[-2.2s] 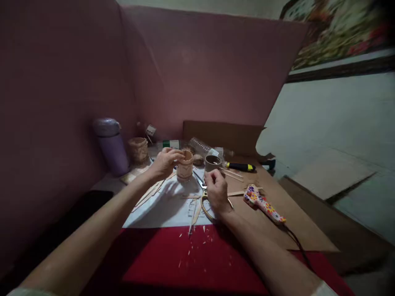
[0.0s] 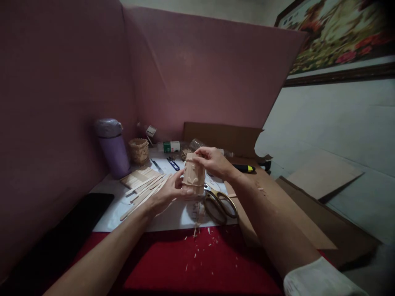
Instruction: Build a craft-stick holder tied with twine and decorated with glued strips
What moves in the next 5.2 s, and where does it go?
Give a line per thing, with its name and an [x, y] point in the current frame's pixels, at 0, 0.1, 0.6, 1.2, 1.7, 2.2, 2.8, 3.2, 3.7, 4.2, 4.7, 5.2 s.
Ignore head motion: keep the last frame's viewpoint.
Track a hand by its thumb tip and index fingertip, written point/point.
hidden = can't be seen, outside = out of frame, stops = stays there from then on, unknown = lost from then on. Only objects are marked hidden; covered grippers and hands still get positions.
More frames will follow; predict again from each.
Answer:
craft-stick holder: [194, 175] [195, 175] [196, 176] [192, 174] [192, 174] [189, 172] [175, 163] [183, 171] stops
left hand: [194, 190]/[197, 169] [196, 191]/[200, 173] [196, 185]/[201, 174] [193, 177]/[198, 172] [193, 180]/[195, 171] [193, 182]/[189, 171] [185, 171]/[174, 161] [192, 185]/[182, 166] [185, 178]/[187, 173] [196, 188]/[198, 190] [192, 191]/[195, 194] [188, 185]/[188, 191]
right hand: [193, 158]/[192, 160] [195, 158]/[194, 161] [198, 158]/[197, 161] [202, 172]/[199, 173] [204, 178]/[200, 179] [207, 173]/[211, 178] [207, 175]/[209, 178] [204, 178]/[209, 176] [205, 176]/[206, 182] [198, 182]/[200, 188] [195, 186]/[198, 192] [203, 180]/[203, 186]

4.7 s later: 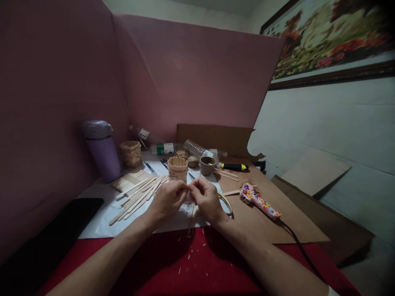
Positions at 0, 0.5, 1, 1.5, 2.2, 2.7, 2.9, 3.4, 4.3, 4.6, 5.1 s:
length of jute twine: hidden hidden hidden hidden hidden hidden hidden hidden [190, 123] [196, 150] [195, 195]
left hand: [185, 191]/[188, 194] [180, 184]/[180, 191] [192, 188]/[187, 195] [191, 190]/[186, 199] [186, 192]/[188, 196] [188, 190]/[187, 200] [190, 194]/[188, 203] [186, 193]/[185, 201] [177, 181]/[180, 186] [181, 159]/[186, 158] [190, 196]/[189, 199]
right hand: [188, 185]/[191, 192] [195, 179]/[196, 185] [194, 177]/[197, 189] [191, 179]/[193, 193] [193, 148]/[192, 152] [183, 153]/[177, 150] [182, 151]/[183, 153] [169, 161]/[168, 163] [191, 101]/[193, 103] [197, 147]/[198, 147] [199, 176]/[203, 177]

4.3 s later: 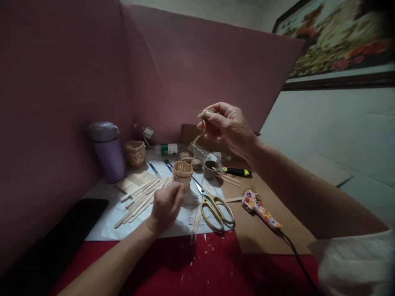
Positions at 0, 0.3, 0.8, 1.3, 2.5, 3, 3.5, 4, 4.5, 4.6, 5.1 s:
length of jute twine: [201, 134] [207, 165] [200, 203] [193, 219] [190, 213] [194, 196] [201, 204] [197, 225] [193, 227] stops
left hand: [184, 189]/[186, 194] [190, 172]/[194, 169] [195, 205]/[194, 207] [187, 201]/[192, 201] [190, 195]/[189, 190] [183, 197]/[182, 194] [184, 211]/[187, 215] [197, 209]/[199, 209] [193, 208]/[193, 211] [194, 209]/[193, 210] [196, 204]/[191, 213]
right hand: [204, 112]/[206, 115] [211, 168]/[211, 166] [205, 185]/[208, 186] [215, 189]/[215, 189] [184, 210]/[185, 200] [222, 183]/[222, 192] [243, 169]/[235, 183] [213, 192]/[207, 212] [195, 207]/[197, 212] [196, 207]/[197, 212] [198, 205]/[199, 210]

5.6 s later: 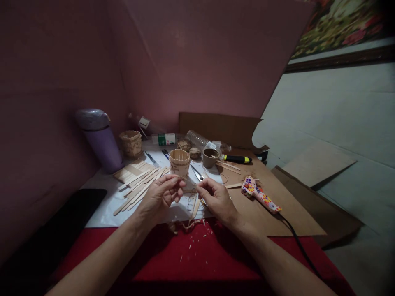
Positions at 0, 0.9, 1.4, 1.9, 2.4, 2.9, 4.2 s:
length of jute twine: [193, 206] [175, 165] [191, 193] [196, 170] [196, 168] [185, 171] [220, 169]
left hand: [181, 180]/[180, 180] [126, 166]/[125, 165] [192, 189]/[193, 190] [191, 201]/[196, 203] [182, 188]/[184, 194] [193, 177]/[190, 159] [176, 200]/[172, 207]
right hand: [197, 187]/[198, 193] [219, 172]/[219, 165] [196, 170]/[198, 163] [208, 131]/[210, 126] [207, 134]/[204, 128] [187, 148]/[185, 142] [287, 108]/[293, 96]

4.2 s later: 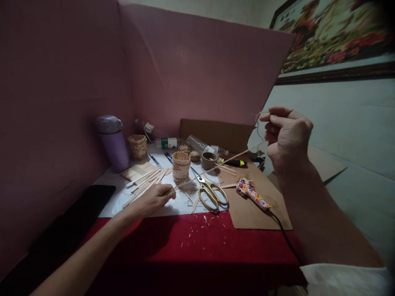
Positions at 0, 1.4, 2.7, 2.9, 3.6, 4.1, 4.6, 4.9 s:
length of jute twine: [216, 167] [187, 168] [182, 176] [183, 173] [180, 169] [182, 167] [189, 192] [185, 182]
left hand: [178, 194]/[175, 201] [181, 146]/[183, 151] [164, 156]/[165, 161] [163, 156]/[164, 159] [155, 150]/[151, 157] [155, 157]/[149, 162] [194, 176]/[194, 180] [179, 167]/[178, 171]
right hand: [268, 119]/[271, 110] [190, 171]/[192, 178] [189, 181]/[191, 189] [191, 176]/[196, 187] [200, 170]/[203, 180] [208, 163]/[211, 173] [193, 177]/[195, 186] [196, 174]/[199, 184]

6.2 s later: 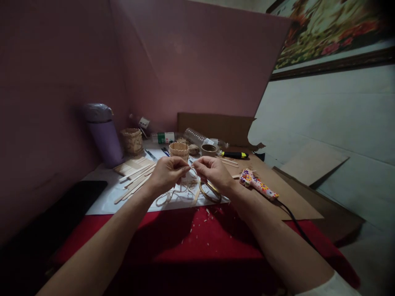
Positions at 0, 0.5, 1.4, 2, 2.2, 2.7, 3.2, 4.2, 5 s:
length of jute twine: [182, 186] [180, 185] [172, 184] [173, 186] [163, 189] [171, 185] [178, 182] [185, 181] [184, 158]
left hand: [194, 168]/[192, 171] [187, 162]/[182, 167] [178, 155]/[172, 160] [187, 166]/[180, 172] [180, 165]/[174, 171] [181, 167]/[174, 173] [185, 170]/[180, 176] [183, 168]/[177, 174] [177, 162]/[168, 167]
right hand: [192, 161]/[197, 169] [195, 165]/[199, 162] [206, 166]/[202, 166] [214, 171]/[212, 170] [219, 168]/[216, 166] [211, 155]/[204, 151] [195, 165]/[193, 167] [195, 167]/[194, 172] [225, 163]/[222, 163]

